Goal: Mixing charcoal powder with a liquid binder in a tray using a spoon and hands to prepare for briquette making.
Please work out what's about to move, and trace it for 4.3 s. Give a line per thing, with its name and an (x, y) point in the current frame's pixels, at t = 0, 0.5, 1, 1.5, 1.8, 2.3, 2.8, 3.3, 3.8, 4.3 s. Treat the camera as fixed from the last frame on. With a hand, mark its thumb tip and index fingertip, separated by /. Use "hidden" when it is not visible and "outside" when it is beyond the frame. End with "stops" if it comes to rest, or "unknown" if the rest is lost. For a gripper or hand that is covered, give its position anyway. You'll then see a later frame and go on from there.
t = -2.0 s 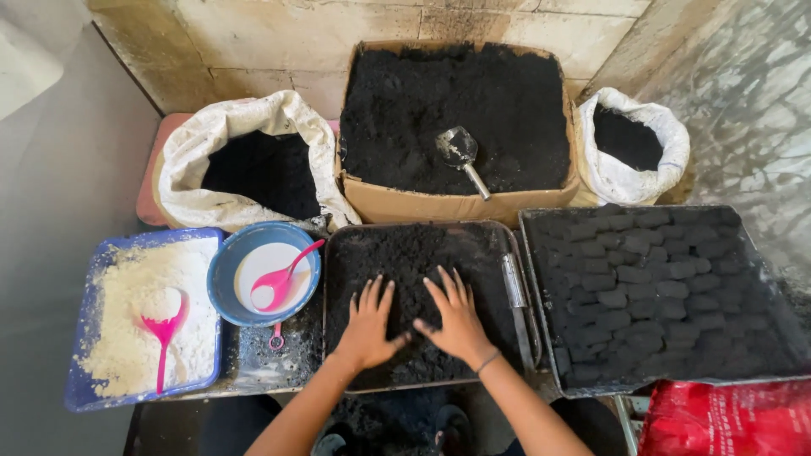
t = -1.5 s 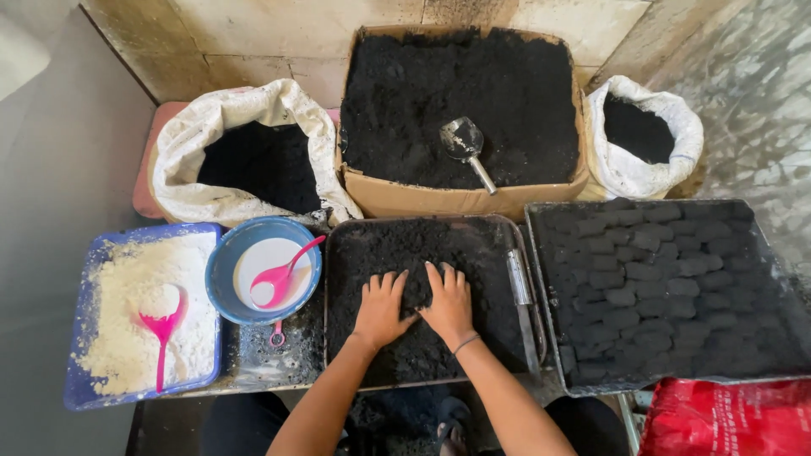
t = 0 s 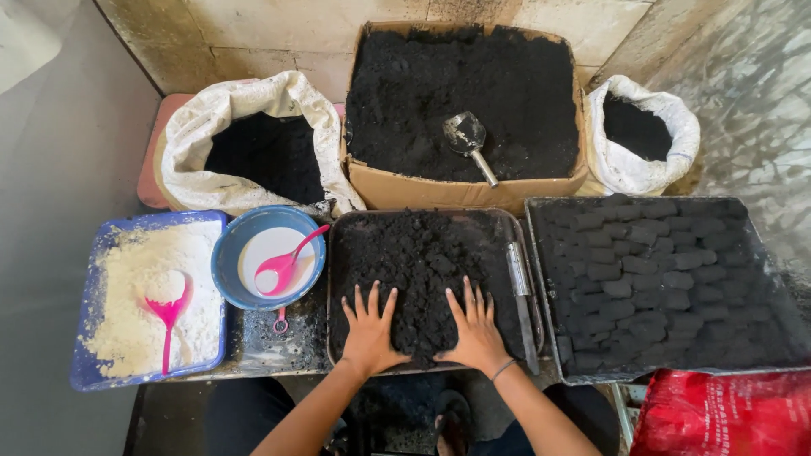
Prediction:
left hand: (415, 361)/(396, 289) (405, 331)/(397, 275) (399, 306)/(400, 279) (391, 286)/(393, 274) (392, 289)/(390, 267) (395, 272)/(399, 267) (424, 293)/(406, 258) (414, 274)/(395, 246) (428, 308)/(406, 251) (414, 286)/(399, 268)
right hand: (433, 360)/(447, 290) (435, 316)/(444, 269) (441, 307)/(439, 270) (447, 289)/(442, 273) (446, 288)/(442, 264) (438, 278)/(448, 267) (435, 260)/(435, 233) (398, 215)/(398, 206) (412, 281)/(409, 250) (416, 267)/(423, 254)

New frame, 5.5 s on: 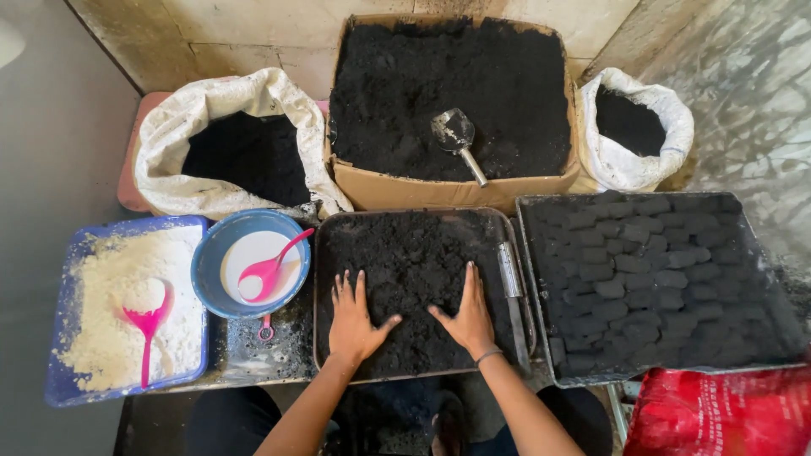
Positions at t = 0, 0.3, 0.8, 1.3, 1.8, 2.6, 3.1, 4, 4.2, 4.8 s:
blue plastic bowl: (251, 263) (251, 263) (251, 263) (251, 263) (251, 263) (251, 263) (251, 263) (249, 263) (273, 265) (355, 249)
pink plastic spoon: (270, 267) (270, 267) (270, 267) (270, 267) (270, 267) (270, 267) (270, 267) (270, 268) (292, 273) (388, 250)
damp black charcoal mixture: (411, 286) (407, 284) (405, 279) (407, 284) (410, 294) (404, 288) (403, 301) (383, 293) (404, 352) (404, 352)
left hand: (404, 320)/(360, 271) (408, 306)/(369, 261) (412, 284)/(390, 262) (399, 290)/(396, 274) (414, 322)/(405, 278) (404, 310)/(398, 286) (412, 317)/(392, 272) (292, 279)/(302, 279) (306, 290)/(312, 295) (355, 295)/(341, 300)
right hand: (429, 308)/(469, 264) (427, 291)/(459, 251) (418, 274)/(426, 250) (418, 291)/(417, 266) (419, 324)/(419, 274) (420, 308)/(413, 283) (409, 307)/(410, 272) (410, 281)/(407, 274) (399, 266)/(398, 254) (422, 250)/(412, 248)

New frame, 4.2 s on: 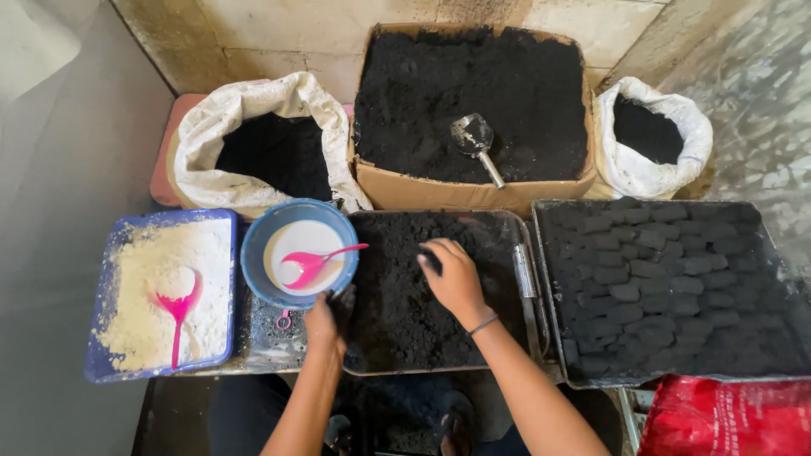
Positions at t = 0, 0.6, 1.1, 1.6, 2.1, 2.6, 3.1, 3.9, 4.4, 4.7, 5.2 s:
blue plastic bowl: (300, 253) (379, 242) (389, 242) (373, 243) (332, 231) (311, 238) (312, 241) (341, 246) (351, 255) (308, 258) (286, 268)
pink plastic spoon: (317, 262) (411, 243) (429, 264) (447, 254) (512, 251) (473, 268) (496, 219) (506, 258) (385, 273) (337, 277) (310, 275)
left hand: (330, 278)/(335, 284) (377, 284)/(363, 289) (380, 288)/(369, 291) (365, 287)/(354, 294) (336, 274)/(328, 279) (319, 282)/(312, 289) (321, 282)/(315, 289) (342, 290)/(329, 296) (355, 296)/(345, 302) (318, 298)/(314, 304) (296, 301)/(293, 311)
right hand: (422, 258)/(421, 247) (444, 244)/(435, 241) (457, 268)/(448, 265) (487, 262)/(474, 252) (568, 259)/(550, 247) (520, 274)/(504, 264) (538, 231)/(529, 219) (549, 278)/(534, 263) (418, 272)/(407, 253) (412, 277)/(410, 258) (426, 281)/(427, 262)

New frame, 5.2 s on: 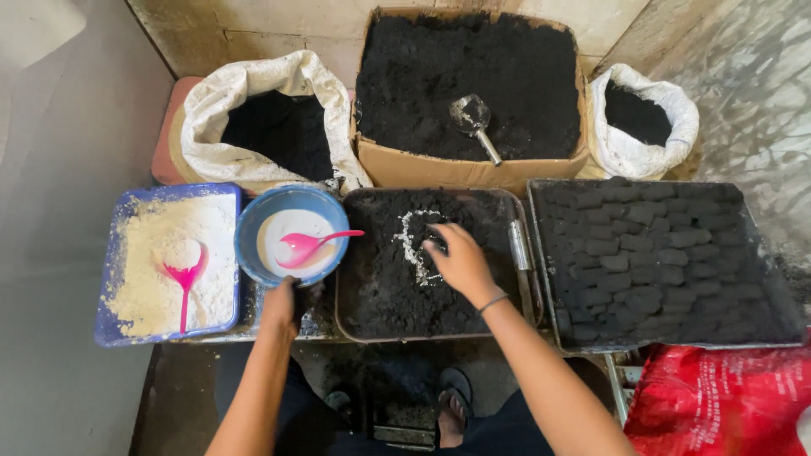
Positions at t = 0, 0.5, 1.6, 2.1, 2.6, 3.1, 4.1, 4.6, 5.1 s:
blue plastic bowl: (291, 237) (358, 214) (331, 212) (356, 215) (291, 229) (280, 236) stops
pink plastic spoon: (314, 244) (377, 232) (497, 207) (441, 210) (332, 233) (310, 232) stops
damp black charcoal mixture: (416, 269) (416, 269) (416, 269) (416, 269) (416, 269) (416, 241) (427, 239) (433, 233) (435, 219)
left hand: (302, 269)/(298, 281) (353, 256)/(341, 264) (336, 256)/(322, 261) (353, 260)/(335, 267) (301, 267)/(302, 273) (322, 276)/(326, 281) (404, 268)/(399, 248) (428, 305)/(408, 237) (422, 276)/(420, 215)
right hand: (427, 246)/(428, 228) (422, 250)/(414, 237) (552, 227)/(550, 217) (492, 228)/(486, 215) (455, 228)/(466, 220) (432, 227)/(448, 210) (425, 252)/(432, 248) (420, 289)/(444, 236) (418, 264)/(427, 212)

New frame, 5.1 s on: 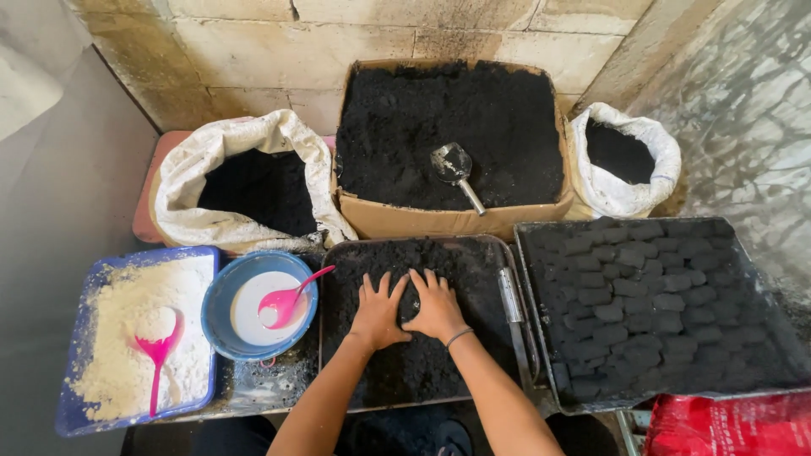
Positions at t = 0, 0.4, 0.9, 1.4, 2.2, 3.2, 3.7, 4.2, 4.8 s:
damp black charcoal mixture: (408, 312) (406, 317) (411, 338) (412, 328) (414, 335) (407, 319) stops
left hand: (409, 341)/(405, 275) (400, 328)/(398, 289) (390, 369)/(374, 298) (405, 367)/(400, 299) (393, 348)/(383, 301) (385, 339)/(386, 293) (375, 345)/(379, 310) (410, 343)/(390, 269) (392, 325)/(393, 291)
right hand: (404, 327)/(412, 271) (415, 319)/(413, 287) (428, 362)/(439, 297) (421, 362)/(420, 294) (428, 342)/(437, 295) (427, 329)/(421, 291) (427, 339)/(423, 312) (412, 330)/(440, 267) (423, 321)/(418, 295)

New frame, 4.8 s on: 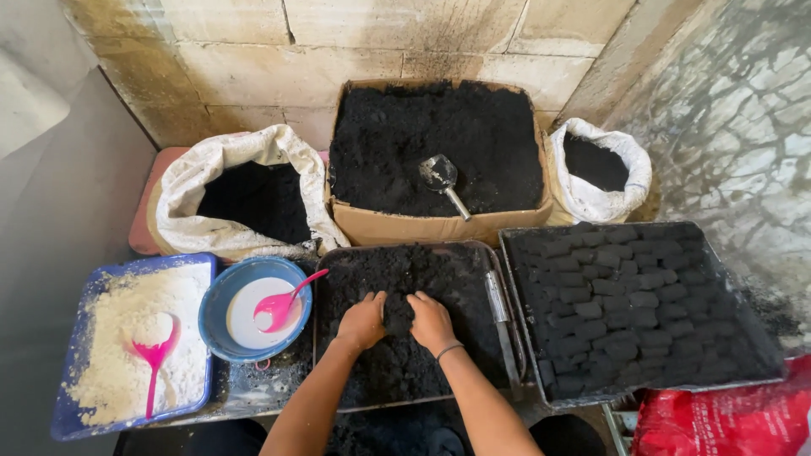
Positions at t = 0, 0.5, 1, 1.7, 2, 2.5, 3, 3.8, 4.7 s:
left hand: (383, 326)/(385, 293) (386, 368)/(363, 305) (389, 378)/(386, 302) (376, 308)/(381, 290) (366, 304)/(374, 286) (384, 314)/(378, 282) (396, 300)/(389, 281) (387, 300)/(391, 287) (389, 340)/(358, 298)
right hand: (414, 321)/(409, 297) (419, 358)/(424, 301) (410, 368)/(412, 296) (416, 310)/(423, 285) (424, 307)/(419, 290) (419, 309)/(417, 283) (418, 292)/(420, 283) (418, 306)/(406, 288) (426, 332)/(431, 298)

